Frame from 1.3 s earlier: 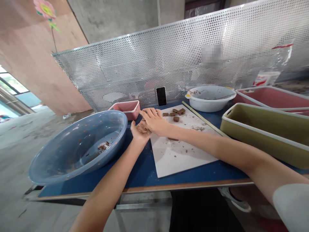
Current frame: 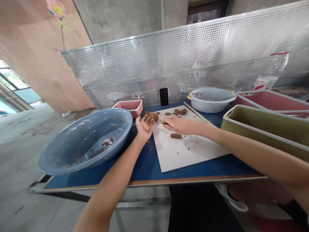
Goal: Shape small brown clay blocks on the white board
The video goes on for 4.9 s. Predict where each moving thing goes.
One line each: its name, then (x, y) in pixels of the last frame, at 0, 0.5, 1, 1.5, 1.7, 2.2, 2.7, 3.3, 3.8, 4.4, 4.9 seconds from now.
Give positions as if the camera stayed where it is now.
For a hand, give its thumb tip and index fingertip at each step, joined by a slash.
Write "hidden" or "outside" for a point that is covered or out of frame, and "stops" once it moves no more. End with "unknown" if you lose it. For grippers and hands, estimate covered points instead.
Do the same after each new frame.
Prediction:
small brown clay piece: (167, 125) (180, 125) (178, 127) (177, 126) (177, 127) (178, 127) (178, 125) (178, 125) (178, 126) (178, 125) (181, 125)
left hand: (140, 116)/(146, 115) (144, 117)/(148, 116) (145, 117)/(148, 116) (145, 117)/(148, 116) (145, 117)/(148, 116) (146, 116)/(148, 116) (146, 116)/(148, 116) (150, 115)/(153, 117) (177, 128)/(174, 131) (176, 126)/(174, 129) (176, 125)/(171, 132)
right hand: (163, 127)/(166, 130) (177, 128)/(176, 128) (174, 129)/(172, 131) (174, 128)/(173, 130) (175, 127)/(175, 131) (175, 128)/(174, 131) (175, 127)/(174, 129) (174, 127)/(174, 129) (175, 128)/(174, 129) (176, 126)/(174, 128) (175, 126)/(175, 126)

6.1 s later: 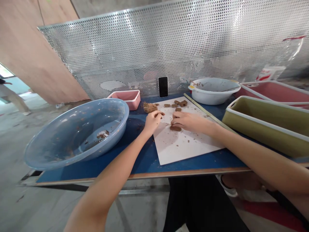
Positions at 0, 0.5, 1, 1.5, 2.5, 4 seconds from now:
thin brown clay strip: (161, 114) (162, 114) (161, 115) (165, 124) stops
left hand: (160, 116)/(164, 116) (161, 117)/(165, 117) (160, 117)/(165, 118) (161, 124)/(169, 130) (163, 124)/(170, 128) (163, 123)/(168, 125)
right hand: (173, 124)/(172, 128) (172, 126)/(173, 130) (172, 126)/(174, 129) (180, 125)/(178, 128) (178, 127)/(173, 130) (173, 129)/(178, 127)

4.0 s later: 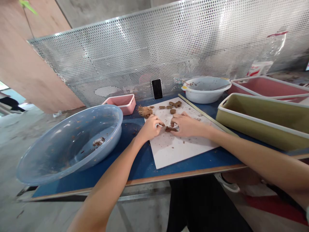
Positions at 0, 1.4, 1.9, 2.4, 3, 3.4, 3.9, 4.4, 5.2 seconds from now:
small brown clay piece: (172, 124) (188, 101) (187, 101) (158, 99) hidden hidden hidden hidden hidden
thin brown clay strip: hidden hidden hidden hidden hidden hidden (149, 107) (149, 108) (169, 111)
left hand: (158, 126)/(164, 128) (152, 114)/(151, 106) (148, 116)/(147, 108) stops
right hand: (169, 132)/(173, 129) (184, 106)/(185, 103) (184, 105)/(183, 103) (156, 104)/(157, 104) (147, 110)/(152, 110) (147, 113)/(151, 111) (148, 112)/(151, 111) (148, 112)/(151, 112) (166, 112)/(164, 113)

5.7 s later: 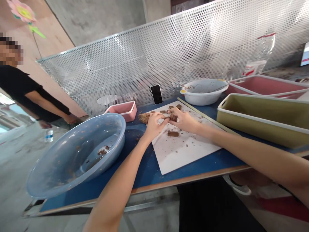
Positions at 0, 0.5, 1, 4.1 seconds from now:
thin brown clay strip: (173, 118) (171, 118) (172, 118) (163, 125)
left hand: (169, 119)/(167, 121) (168, 116)/(167, 119) (169, 115)/(167, 119) (167, 129)/(167, 127)

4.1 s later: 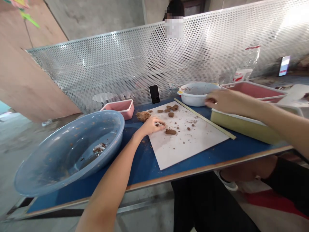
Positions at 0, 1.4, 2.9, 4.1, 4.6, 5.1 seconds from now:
left hand: (164, 128)/(164, 126) (155, 122)/(161, 121) (156, 123)/(161, 122) (163, 129)/(165, 128) (166, 132)/(166, 130) (166, 132)/(166, 131)

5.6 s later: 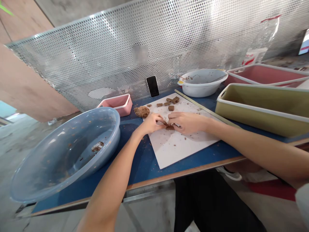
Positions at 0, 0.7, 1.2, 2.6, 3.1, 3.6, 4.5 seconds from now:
thin brown clay strip: (164, 122) (163, 122) (160, 117) (161, 118) (161, 117) (160, 117) (164, 124)
left hand: (166, 127)/(167, 126) (166, 129)/(167, 126) (159, 120)/(164, 119) (159, 119)/(165, 119) (159, 119)/(165, 119) (159, 119)/(164, 119) (170, 130)/(171, 125)
right hand: (174, 125)/(173, 131) (168, 125)/(170, 127) (175, 125)/(169, 127) (176, 130)/(168, 130) (178, 130)/(173, 132) stops

